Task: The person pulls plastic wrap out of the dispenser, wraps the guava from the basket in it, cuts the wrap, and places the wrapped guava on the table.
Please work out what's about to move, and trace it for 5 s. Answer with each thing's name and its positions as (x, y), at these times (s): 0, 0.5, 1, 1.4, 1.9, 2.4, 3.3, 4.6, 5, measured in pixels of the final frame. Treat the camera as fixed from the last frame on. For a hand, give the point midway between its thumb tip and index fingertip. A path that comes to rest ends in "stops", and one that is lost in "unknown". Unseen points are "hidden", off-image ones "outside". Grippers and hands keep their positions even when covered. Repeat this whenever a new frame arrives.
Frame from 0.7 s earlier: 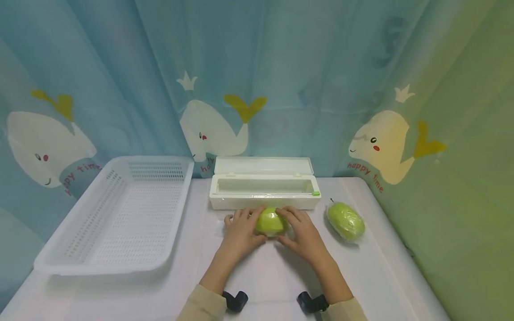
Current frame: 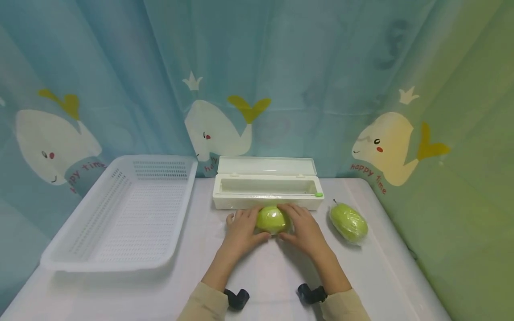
right hand: (278, 222) (277, 219) (277, 218) (276, 218) (276, 217) (283, 216) (286, 214) stops

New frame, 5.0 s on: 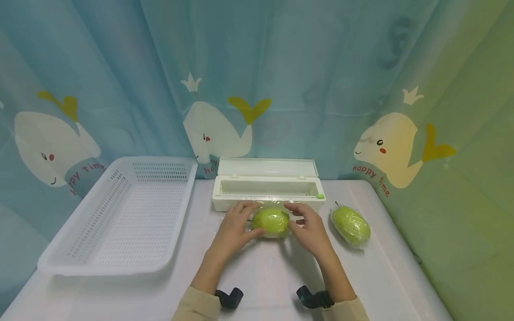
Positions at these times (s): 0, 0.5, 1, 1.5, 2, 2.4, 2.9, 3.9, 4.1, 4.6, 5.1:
small green slide cutter: (320, 197) (320, 197) (320, 197) (321, 196) (321, 196) (318, 195) (312, 195) (297, 196) (296, 195) (284, 196) (278, 196)
left hand: (263, 219) (231, 195) (218, 195) (218, 196) (218, 198) (218, 201) stops
right hand: (287, 215) (292, 211) (291, 210) (302, 202) (320, 195) (317, 196) (312, 196) (298, 197) (297, 197) (283, 197) (278, 197)

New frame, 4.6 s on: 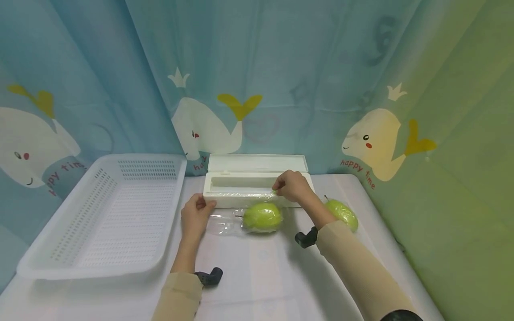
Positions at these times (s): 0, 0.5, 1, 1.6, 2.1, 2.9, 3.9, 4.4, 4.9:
clear plastic wrap sheet: (252, 217) (252, 217) (252, 217) (252, 217) (252, 217) (257, 226) (261, 219) (264, 216) (265, 220)
small green slide cutter: (275, 192) (269, 192) (237, 193) (222, 192) (208, 191) stops
left hand: (210, 201) (211, 200) (212, 201) (206, 202) (203, 199) (260, 216) (255, 213) (258, 206) (261, 213)
right hand: (275, 193) (270, 193) (238, 194) (206, 193) (249, 192) (260, 210) (271, 225) (265, 232) (273, 222)

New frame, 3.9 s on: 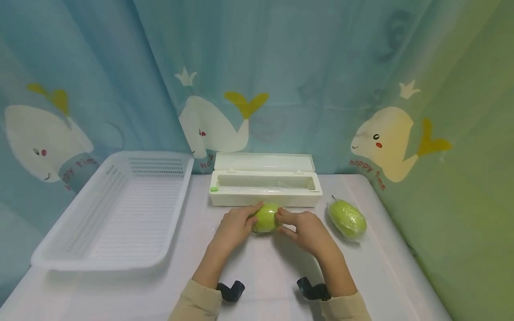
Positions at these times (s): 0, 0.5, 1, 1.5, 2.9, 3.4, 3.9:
right hand: (276, 224) (270, 231) (277, 221) (268, 218) (286, 214) (291, 209) (280, 213)

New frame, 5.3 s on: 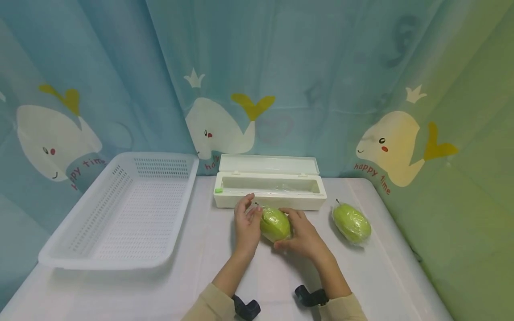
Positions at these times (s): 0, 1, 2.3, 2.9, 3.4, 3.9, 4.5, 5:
clear plastic wrap sheet: (273, 223) (275, 230) (277, 232) (276, 231) (274, 229) (274, 231) stops
left hand: (257, 200) (271, 210) (273, 213) (270, 208) (262, 203) (267, 211) (269, 216) (266, 209)
right hand: (277, 229) (279, 236) (278, 232) (278, 231) (274, 229) (274, 236) (272, 240) (272, 236)

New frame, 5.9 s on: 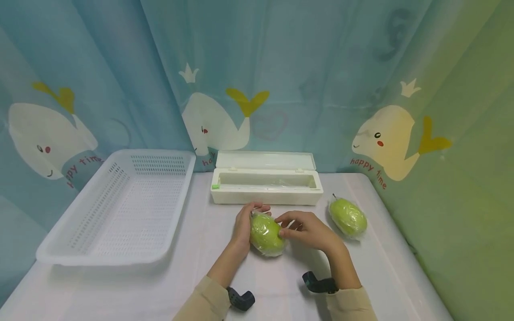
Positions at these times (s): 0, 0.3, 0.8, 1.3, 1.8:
green guava: (267, 235) (267, 234) (270, 229) (277, 227) (299, 231)
clear plastic wrap sheet: (267, 235) (267, 234) (270, 229) (277, 227) (299, 231)
left hand: (258, 204) (259, 204) (256, 204) (264, 213) (284, 223)
right hand: (277, 230) (275, 232) (282, 227) (291, 226) (312, 230)

